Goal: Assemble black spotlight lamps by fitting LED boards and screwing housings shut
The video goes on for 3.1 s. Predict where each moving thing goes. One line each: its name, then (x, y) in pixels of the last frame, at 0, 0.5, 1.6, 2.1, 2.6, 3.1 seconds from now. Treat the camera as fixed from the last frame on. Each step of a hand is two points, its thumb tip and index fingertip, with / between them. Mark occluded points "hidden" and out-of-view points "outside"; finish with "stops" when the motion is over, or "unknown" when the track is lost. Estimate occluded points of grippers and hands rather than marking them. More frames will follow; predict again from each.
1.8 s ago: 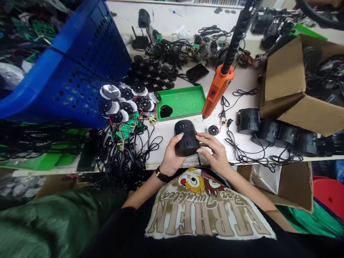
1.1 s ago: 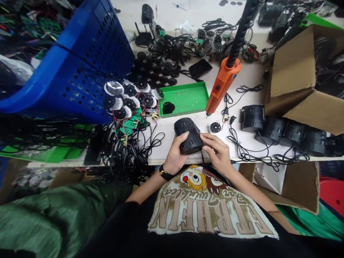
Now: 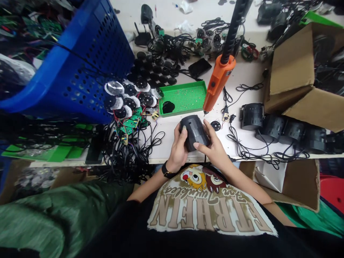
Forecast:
black half-shell housing cover: (196, 132) (219, 124) (216, 132) (193, 136) (192, 136) (194, 139)
left hand: (185, 128)/(185, 121) (176, 125)/(190, 124) (171, 129)/(179, 119) (172, 135)/(174, 120) (175, 136)/(173, 121) (178, 140)/(174, 121)
right hand: (193, 143)/(203, 119) (226, 137)/(223, 114) (211, 144)/(223, 120) (190, 151)/(202, 121) (190, 152)/(200, 122) (191, 155)/(203, 126)

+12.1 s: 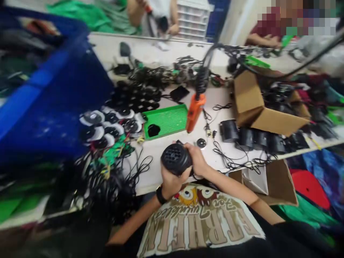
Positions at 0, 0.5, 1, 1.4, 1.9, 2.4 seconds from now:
black lamp housing with wiring and cord: (176, 158) (182, 164) (186, 163) (188, 158) (185, 159) (185, 161)
black half-shell housing cover: (179, 160) (185, 166) (189, 165) (190, 160) (186, 159) (186, 160)
left hand: (190, 166)/(178, 148) (195, 176)/(174, 154) (194, 177)/(176, 154) (196, 168)/(181, 148) (194, 171)/(179, 149) (194, 173)/(181, 150)
right hand: (189, 146)/(181, 155) (193, 145)/(172, 155) (195, 144)/(174, 154) (197, 139)/(180, 146) (178, 157)/(177, 149) (181, 152)/(180, 152)

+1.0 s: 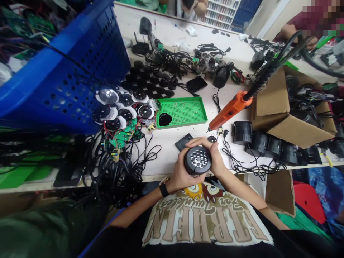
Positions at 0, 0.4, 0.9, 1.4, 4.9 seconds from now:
black lamp housing with wiring and cord: (197, 161) (199, 155) (196, 156) (195, 158) (184, 152)
black half-shell housing cover: (200, 163) (202, 158) (197, 156) (196, 158) (186, 153)
left hand: (201, 175)/(187, 150) (204, 167)/(192, 144) (201, 169)/(190, 144) (202, 171)/(191, 146) unknown
right hand: (214, 143)/(187, 150) (215, 138)/(193, 142) (192, 154)/(190, 145) (196, 149)/(192, 149) (187, 173)/(186, 143)

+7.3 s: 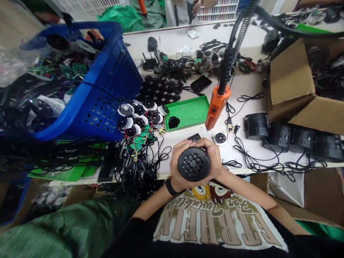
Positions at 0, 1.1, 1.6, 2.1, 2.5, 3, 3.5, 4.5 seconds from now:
black lamp housing with wiring and cord: (193, 164) (209, 164) (200, 163) (206, 169) (194, 142) (191, 146) (191, 151) (184, 148)
black half-shell housing cover: (196, 166) (211, 165) (202, 164) (209, 171) (196, 142) (191, 149) (191, 153) (186, 148)
right hand: (210, 146)/(195, 150) (219, 152)/(197, 152) (218, 144)/(192, 145) (208, 142)/(195, 152) (200, 135)/(196, 142) (202, 141)/(197, 136) (201, 147)/(196, 139) (203, 154)/(198, 148)

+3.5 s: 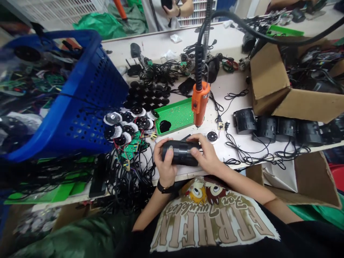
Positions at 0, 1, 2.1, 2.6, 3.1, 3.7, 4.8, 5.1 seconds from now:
black lamp housing with wiring and cord: (181, 153) (177, 150) (192, 157) outside (270, 116) (268, 119) (254, 117) (254, 117)
black half-shell housing cover: (181, 155) (178, 150) (193, 157) outside (270, 115) (268, 117) (255, 115) (255, 115)
round LED module with wired plug: (212, 136) (212, 136) (212, 136) (212, 136) (212, 136) (212, 136) (196, 152) (192, 152)
left hand: (171, 150)/(167, 141) (163, 140)/(171, 139) (175, 166)/(187, 158) (225, 193)/(235, 180) (217, 178)/(220, 169) (202, 166)/(203, 161) (199, 156)/(197, 145) (195, 156)/(191, 149)
right hand: (192, 148)/(188, 141) (195, 155)/(191, 149) (209, 175)/(193, 160) outside/(297, 118) (275, 117)/(271, 119) (257, 127)/(267, 115) (198, 148)/(196, 152) (204, 134)/(215, 117)

